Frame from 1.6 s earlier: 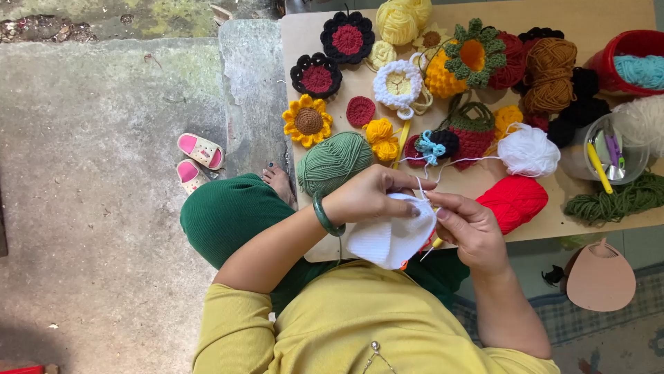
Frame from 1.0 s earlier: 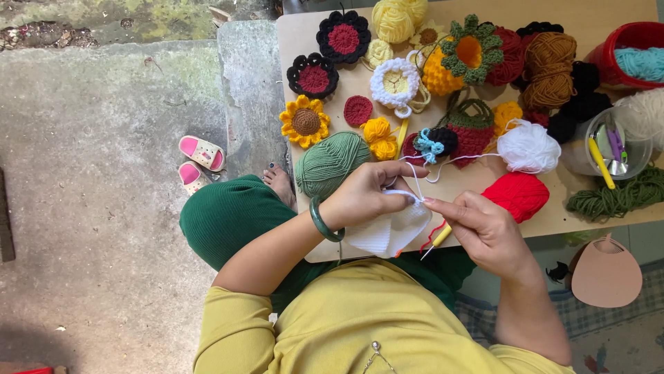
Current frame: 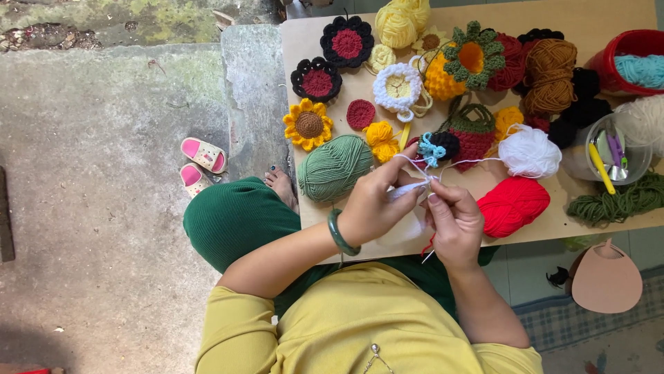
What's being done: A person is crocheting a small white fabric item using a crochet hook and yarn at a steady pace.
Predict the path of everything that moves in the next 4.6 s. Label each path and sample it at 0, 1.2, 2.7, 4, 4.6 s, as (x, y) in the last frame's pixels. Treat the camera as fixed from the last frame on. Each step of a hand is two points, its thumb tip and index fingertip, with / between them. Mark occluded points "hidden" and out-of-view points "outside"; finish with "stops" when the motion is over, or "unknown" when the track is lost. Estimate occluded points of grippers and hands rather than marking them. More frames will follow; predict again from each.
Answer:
white crocheted fabric piece: (405, 216) (403, 220) (391, 242) (413, 227) (398, 231)
yellow-handled crochet hook: (433, 218) (432, 219) (441, 222) (447, 222) (440, 227)
left hand: (419, 190)/(418, 153) (423, 205)/(435, 167) (424, 211)/(431, 136) (427, 215)/(435, 180) (416, 204)/(427, 182)
right hand: (433, 197)/(432, 182) (432, 204)/(428, 187) (425, 222)/(426, 201) (438, 213)/(433, 199) (441, 216)/(434, 192)

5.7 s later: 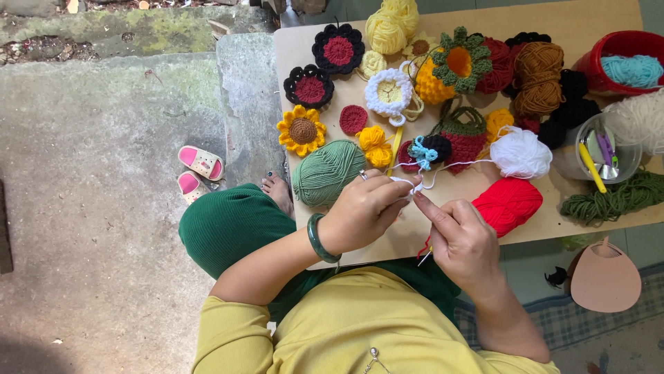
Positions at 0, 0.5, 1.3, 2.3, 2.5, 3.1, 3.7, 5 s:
white crocheted fabric piece: (406, 188) (414, 182) (391, 233) (373, 235) (369, 234) (384, 240) (381, 237) (383, 228)
yellow-handled crochet hook: (430, 229) (427, 216) (435, 229) (436, 219) (439, 221) (431, 230) (438, 235) (442, 215)
left hand: (410, 199)/(416, 189) (412, 198)/(411, 170) (416, 212)/(425, 182) (402, 214)/(416, 178) (397, 214)/(414, 179) (411, 217)/(434, 183) (406, 205)/(420, 186) (398, 203)/(409, 168)
right hand: (437, 218)/(417, 199) (426, 202)/(424, 186) (436, 223)/(419, 201) (428, 213)/(429, 197) (429, 215)/(431, 206) (436, 221)/(424, 201) (441, 224)/(422, 210) (435, 214)/(416, 199)

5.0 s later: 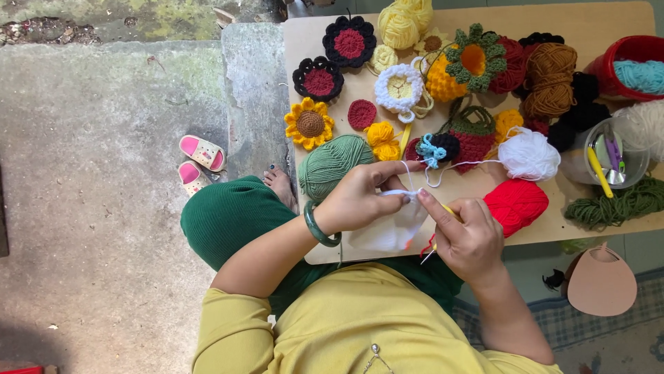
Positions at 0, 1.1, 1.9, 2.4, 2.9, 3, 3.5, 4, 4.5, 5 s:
white crocheted fabric piece: (390, 225) (381, 233) (393, 233) (385, 228) (404, 173) (407, 173) (388, 224) (414, 197) (379, 232) (394, 234)
yellow-handled crochet hook: (449, 214) (445, 221) (441, 222) (444, 234) (435, 223) (431, 216) (451, 217) (438, 217) (446, 222) (441, 226)
left hand: (406, 201)/(418, 166) (401, 218)/(422, 184) (420, 204)/(435, 174) (414, 202)/(428, 177) (412, 194)/(427, 176) (415, 195)/(424, 181) (409, 197)/(422, 170) (429, 210)/(437, 177) (407, 212)/(423, 177) (418, 218)/(440, 187)
right hand: (442, 213)/(423, 197) (440, 214)/(441, 207) (442, 214)/(433, 194) (451, 222)/(430, 206) (439, 208)/(427, 185) (434, 205)/(429, 185) (448, 216)/(427, 200) (442, 207)/(435, 183) (444, 214)/(447, 207) (444, 221)/(435, 201)

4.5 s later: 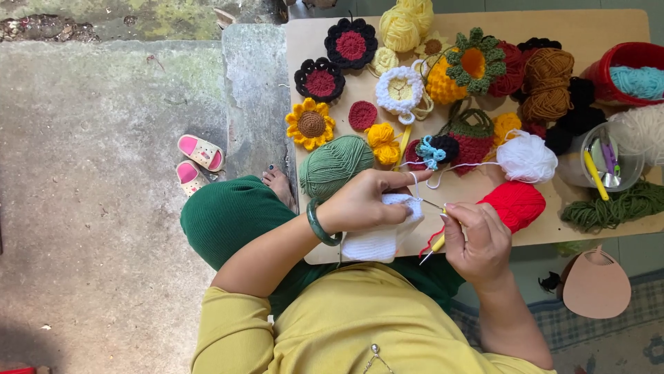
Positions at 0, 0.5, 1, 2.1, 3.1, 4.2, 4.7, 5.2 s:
white crocheted fabric piece: (380, 231) (395, 233) (397, 228) (401, 226) (402, 225) (396, 233) (404, 232) (412, 195)
yellow-handled crochet hook: (446, 221) (441, 225) (444, 233) (434, 227) (437, 220) (437, 224) (444, 234) (439, 236)
left hand: (408, 211)/(424, 177) (418, 217)/(441, 187) (416, 199)/(429, 173) (410, 201)/(417, 167) (427, 201)/(433, 178) (417, 205)/(432, 173) (413, 200)/(424, 178) (414, 198)/(423, 186)
right hand: (444, 213)/(447, 207) (443, 221)/(435, 200) (445, 219)/(432, 201) (440, 203)/(426, 190) (438, 201)/(433, 178) (440, 217)/(432, 196) (448, 218)/(433, 205) (449, 218)/(429, 199)

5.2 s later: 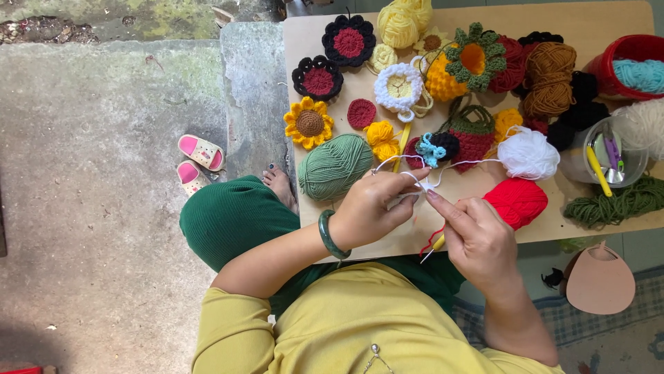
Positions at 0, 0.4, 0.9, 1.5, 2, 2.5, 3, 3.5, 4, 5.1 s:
white crocheted fabric piece: (413, 193) (405, 216) (400, 224) (389, 226) (382, 230) (402, 230) (416, 237) (409, 240) (400, 230) (401, 217)
yellow-handled crochet hook: (441, 234) (431, 219) (446, 229) (435, 225) (448, 228) (448, 222) (451, 220) (447, 224) (444, 233) (449, 211)
left hand: (415, 196)/(425, 184) (415, 196)/(422, 160) (420, 199)/(442, 167) (416, 208)/(426, 163) (408, 211)/(437, 179) (419, 203)/(431, 177) (426, 223)/(430, 185) (416, 206)/(435, 180) (415, 202)/(425, 184) (409, 197)/(417, 166)
right hand: (451, 215)/(431, 197) (433, 197)/(429, 186) (447, 216)/(433, 195) (437, 201)/(424, 191) (451, 222)/(450, 215) (451, 215)/(444, 194) (450, 214)/(445, 192) (451, 220)/(439, 203) (454, 222)/(432, 207) (444, 208)/(424, 193)

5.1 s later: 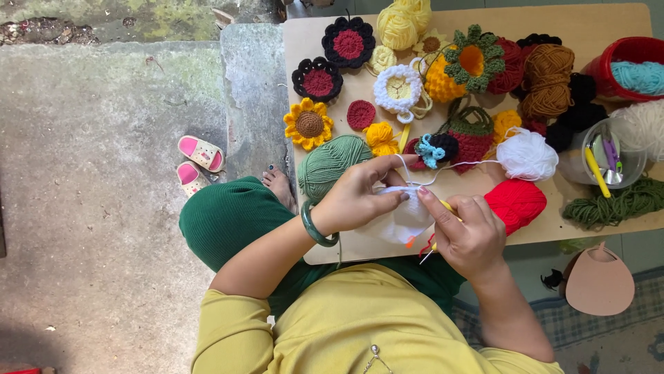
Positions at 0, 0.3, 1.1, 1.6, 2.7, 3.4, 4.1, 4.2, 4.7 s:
white crocheted fabric piece: (400, 217) (408, 223) (392, 224) (391, 231) (396, 226) (395, 223) (420, 198) (409, 195) (382, 224)
yellow-handled crochet hook: (448, 211) (445, 225) (444, 215) (448, 225) (442, 235) (429, 225) (435, 222) (433, 218) (443, 220)
left hand: (408, 198)/(416, 166) (415, 197)/(431, 167) (415, 210)/(430, 167) (409, 213)/(438, 185) (412, 202)/(422, 174) (406, 198)/(414, 158) (415, 205)/(429, 189) (421, 202)/(424, 186) (404, 210)/(425, 174)
right hand: (443, 209)/(424, 194) (446, 214)/(431, 190) (434, 203)/(436, 191) (454, 221)/(449, 206) (451, 218)/(431, 205) (429, 200)/(421, 188) (433, 206)/(425, 180) (435, 202)/(432, 177) (439, 209)/(441, 203)

